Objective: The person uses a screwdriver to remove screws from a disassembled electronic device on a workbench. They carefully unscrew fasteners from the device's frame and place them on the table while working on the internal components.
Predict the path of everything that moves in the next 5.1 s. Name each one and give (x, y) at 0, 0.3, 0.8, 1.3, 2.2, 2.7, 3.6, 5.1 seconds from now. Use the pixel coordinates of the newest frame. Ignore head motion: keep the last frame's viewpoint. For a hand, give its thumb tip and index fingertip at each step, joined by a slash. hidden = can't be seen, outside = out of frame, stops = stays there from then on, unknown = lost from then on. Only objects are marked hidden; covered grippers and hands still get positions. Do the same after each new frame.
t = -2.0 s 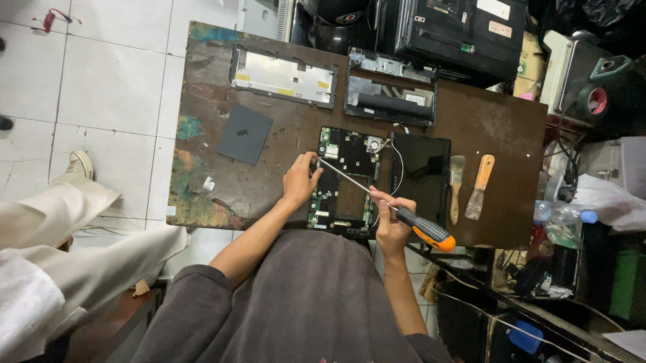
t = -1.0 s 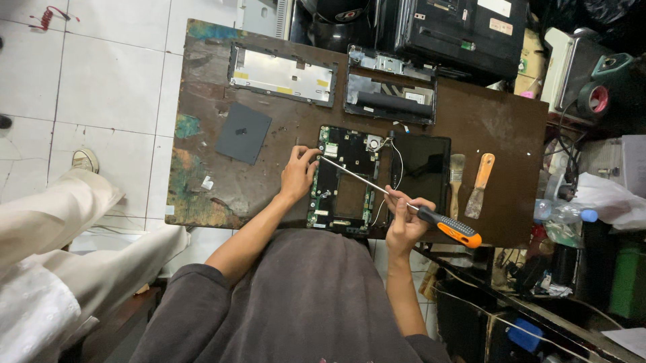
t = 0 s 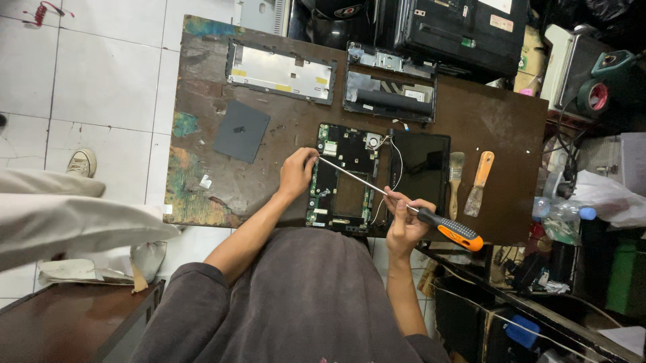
long screwdriver with orange and black handle: (425, 215) (425, 215) (423, 214) (422, 213) (418, 211) (435, 243) (451, 260) (448, 251)
left hand: (315, 158)/(318, 156) (315, 158)/(319, 157) (313, 161)/(319, 157) (312, 162)/(319, 157) (317, 156)/(317, 155) (320, 169)/(319, 163) (320, 182)/(321, 180) (320, 174)/(320, 169)
right hand: (404, 200)/(412, 204) (403, 201)/(411, 205) (399, 200)/(406, 204) (399, 200)/(407, 203) (398, 198)/(406, 201) (413, 226)/(423, 231) (428, 243)/(437, 247) (425, 234)/(433, 239)

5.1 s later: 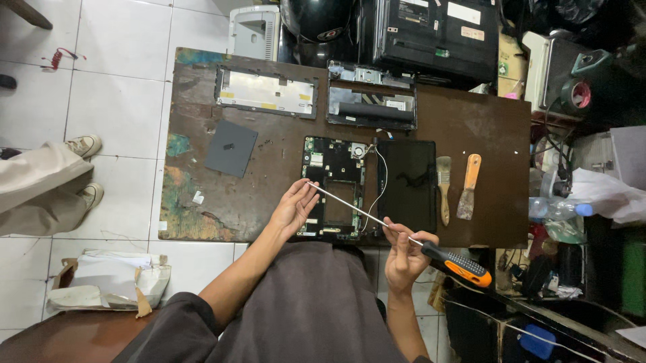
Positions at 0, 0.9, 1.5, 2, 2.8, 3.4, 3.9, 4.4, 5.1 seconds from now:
long screwdriver with orange and black handle: (429, 249) (425, 249) (432, 245) (403, 211) (381, 194) stops
left hand: (306, 185)/(307, 180) (306, 184)/(310, 181) (306, 179)/(311, 176) (305, 178)/(294, 163) (304, 177)/(300, 165) (304, 177)/(300, 165) (304, 178)/(304, 166) stops
right hand: (406, 234)/(414, 239) (400, 234)/(412, 238) (406, 230)/(418, 234) (380, 199)/(390, 201) (359, 186)/(367, 187) stops

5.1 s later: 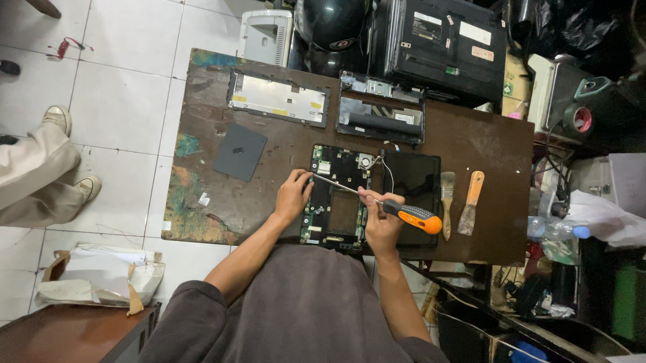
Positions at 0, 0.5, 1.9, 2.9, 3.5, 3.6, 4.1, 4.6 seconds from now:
long screwdriver with orange and black handle: (390, 206) (381, 199) (352, 152) (352, 160) (349, 153) (352, 152) (360, 154) (338, 155)
left hand: (312, 185)/(313, 175) (313, 184)/(313, 175) (356, 168)/(369, 132) (338, 169)/(347, 156) (349, 171)/(345, 150) (350, 170)/(351, 155) (356, 171)/(349, 138) (335, 160)/(342, 143)
right hand: (369, 197)/(377, 198) (362, 192)/(370, 194) (339, 173)/(350, 142) (327, 167)/(367, 160) (329, 160)/(367, 155) (336, 157)/(366, 148) (343, 161)/(365, 148) (346, 163)/(342, 154)

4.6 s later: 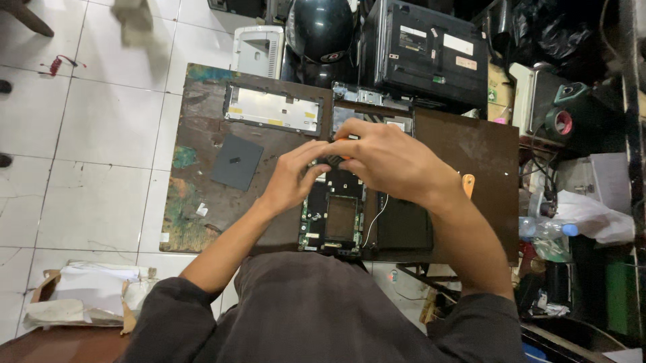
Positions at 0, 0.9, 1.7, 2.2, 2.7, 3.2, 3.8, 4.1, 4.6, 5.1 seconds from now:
long screwdriver with orange and black handle: (333, 159) (325, 162) (328, 159) (340, 162) (354, 159) (418, 181) (429, 218) (415, 211) (432, 219) (450, 244)
left hand: (330, 165)/(336, 149) (324, 172)/(325, 151) (334, 175)/(328, 153) (335, 177)/(334, 158) (329, 174)/(331, 148) (307, 188)/(304, 178) (306, 184)/(307, 181) (307, 183)/(306, 181) (308, 182)/(306, 178) (312, 182)/(307, 179)
right hand: (341, 166)/(337, 158) (327, 172)/(333, 159) (337, 168)/(343, 162) (330, 174)/(341, 151) (341, 163)/(370, 160) (445, 178)/(464, 182) (470, 224)/(472, 225) (445, 212)/(452, 214) (475, 226)/(474, 228) (498, 263)/(490, 263)

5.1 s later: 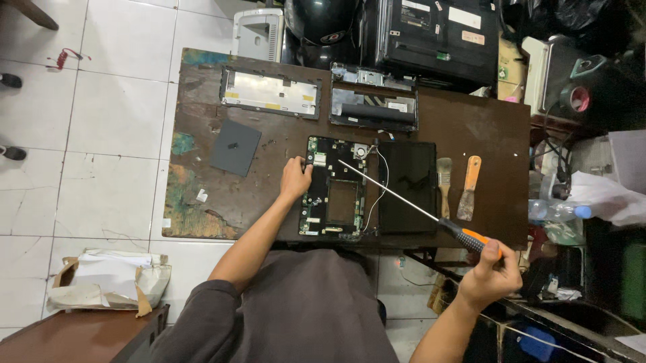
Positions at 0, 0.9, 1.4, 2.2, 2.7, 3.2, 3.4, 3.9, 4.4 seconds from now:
long screwdriver with orange and black handle: (447, 225) (453, 218) (451, 211) (441, 233) (447, 237) (444, 234) (439, 233) (435, 242) (436, 249)
left hand: (310, 166)/(305, 164) (330, 181)/(302, 146) (292, 174)/(285, 159) (304, 167)/(304, 162) (304, 169)/(301, 173) (276, 174)/(283, 163) (266, 184)/(261, 168) (267, 177)/(270, 168) (251, 179)/(248, 168)
right hand: (496, 243)/(488, 243) (498, 235)/(492, 234) (498, 228)/(492, 227) (486, 255)/(481, 252) (490, 263)/(486, 258) (489, 260)/(486, 255) (483, 257)/(478, 252) (479, 267)/(474, 261) (481, 272)/(477, 267)

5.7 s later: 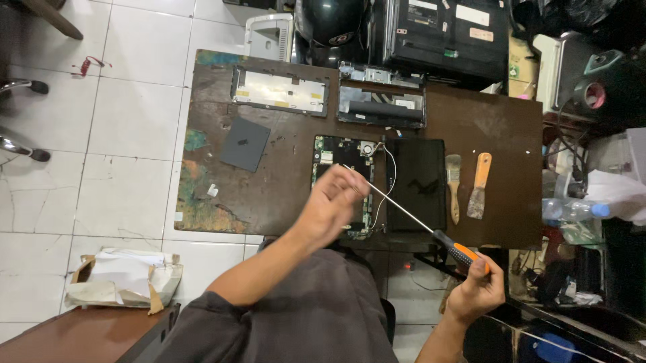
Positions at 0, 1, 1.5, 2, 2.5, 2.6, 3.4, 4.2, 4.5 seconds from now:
long screwdriver with orange and black handle: (440, 237) (445, 224) (445, 216) (443, 215) (441, 217) (441, 217) (444, 215) (484, 241) (485, 240)
left hand: (357, 194)/(353, 187) (404, 206)/(409, 191) (281, 169)/(281, 156) (273, 148)/(274, 138) (269, 149)/(266, 143) (268, 150)/(267, 142) (272, 142)/(268, 141) (322, 158)/(325, 156) (323, 156)/(325, 153)
right hand: (484, 260)/(479, 256) (489, 247)/(483, 244) (487, 238)/(483, 236) (486, 237)/(481, 232) (486, 239)/(480, 235) (485, 239)/(480, 235) (488, 238)/(484, 235) (563, 276)/(538, 262) (561, 276)/(536, 259)

